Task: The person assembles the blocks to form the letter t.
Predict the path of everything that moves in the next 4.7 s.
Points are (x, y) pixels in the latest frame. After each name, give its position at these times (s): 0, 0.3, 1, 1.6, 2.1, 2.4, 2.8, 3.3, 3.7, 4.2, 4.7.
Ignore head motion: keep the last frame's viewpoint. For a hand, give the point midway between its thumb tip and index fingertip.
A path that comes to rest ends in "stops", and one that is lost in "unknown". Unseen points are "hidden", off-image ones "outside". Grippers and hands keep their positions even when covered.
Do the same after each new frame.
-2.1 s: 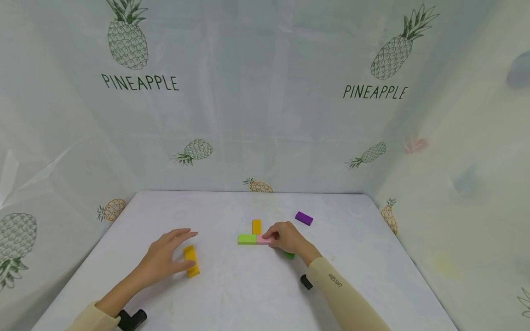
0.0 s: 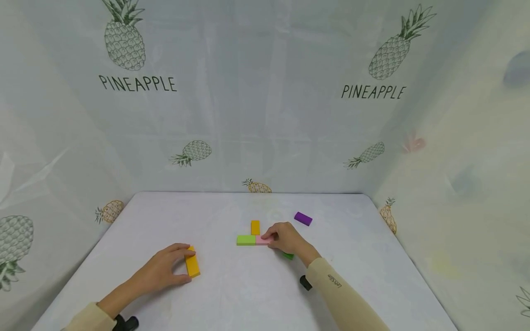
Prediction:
long yellow block: (192, 262) (192, 262) (203, 261) (231, 259) (250, 263) (252, 265) (254, 267) (253, 268) (253, 268) (254, 265) (255, 261)
left hand: (190, 271) (191, 271) (203, 269) (232, 268) (251, 272) (254, 274) stops

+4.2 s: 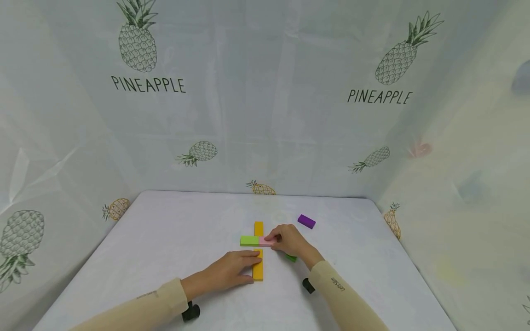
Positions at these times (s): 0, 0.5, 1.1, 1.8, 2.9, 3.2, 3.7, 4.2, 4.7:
right hand: (269, 246) (269, 246) (269, 246) (269, 246) (269, 246) (270, 246) (287, 253) (296, 261) (296, 262)

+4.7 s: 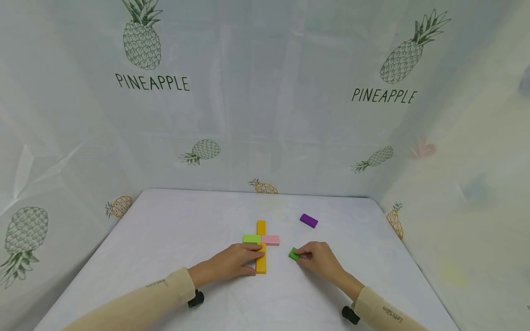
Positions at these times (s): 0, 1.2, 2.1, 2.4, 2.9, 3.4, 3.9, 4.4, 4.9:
green square block: (295, 255) (291, 264) (277, 279) (274, 280) (269, 281) stops
right hand: (299, 261) (294, 270) (279, 288) (275, 289) (271, 290) (268, 290) stops

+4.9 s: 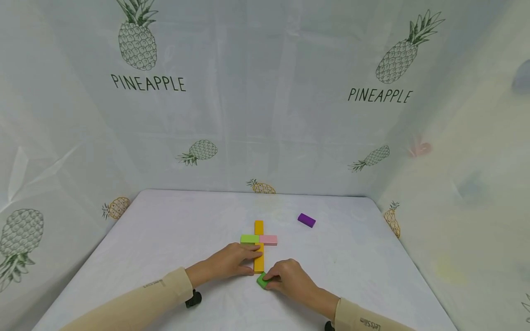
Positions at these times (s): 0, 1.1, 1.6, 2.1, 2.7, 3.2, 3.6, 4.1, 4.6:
purple rectangular block: (306, 220) (306, 220) (306, 220) (306, 220) (306, 219) (306, 219) (306, 222) (305, 224) (305, 232)
right hand: (264, 288) (270, 285) (297, 249) (308, 223) (310, 222) (310, 223) (310, 224) (310, 227) (310, 235)

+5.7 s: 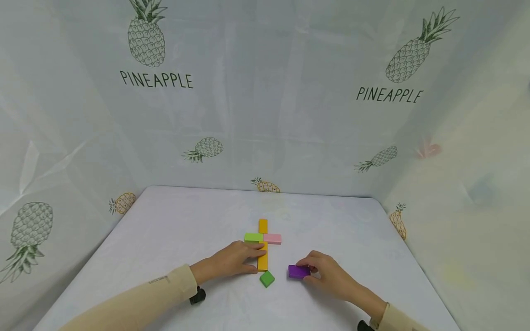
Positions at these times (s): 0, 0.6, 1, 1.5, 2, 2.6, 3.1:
purple rectangular block: (299, 272) (291, 282) (287, 285) stops
right hand: (302, 277) (293, 288) (290, 290) (288, 291) unknown

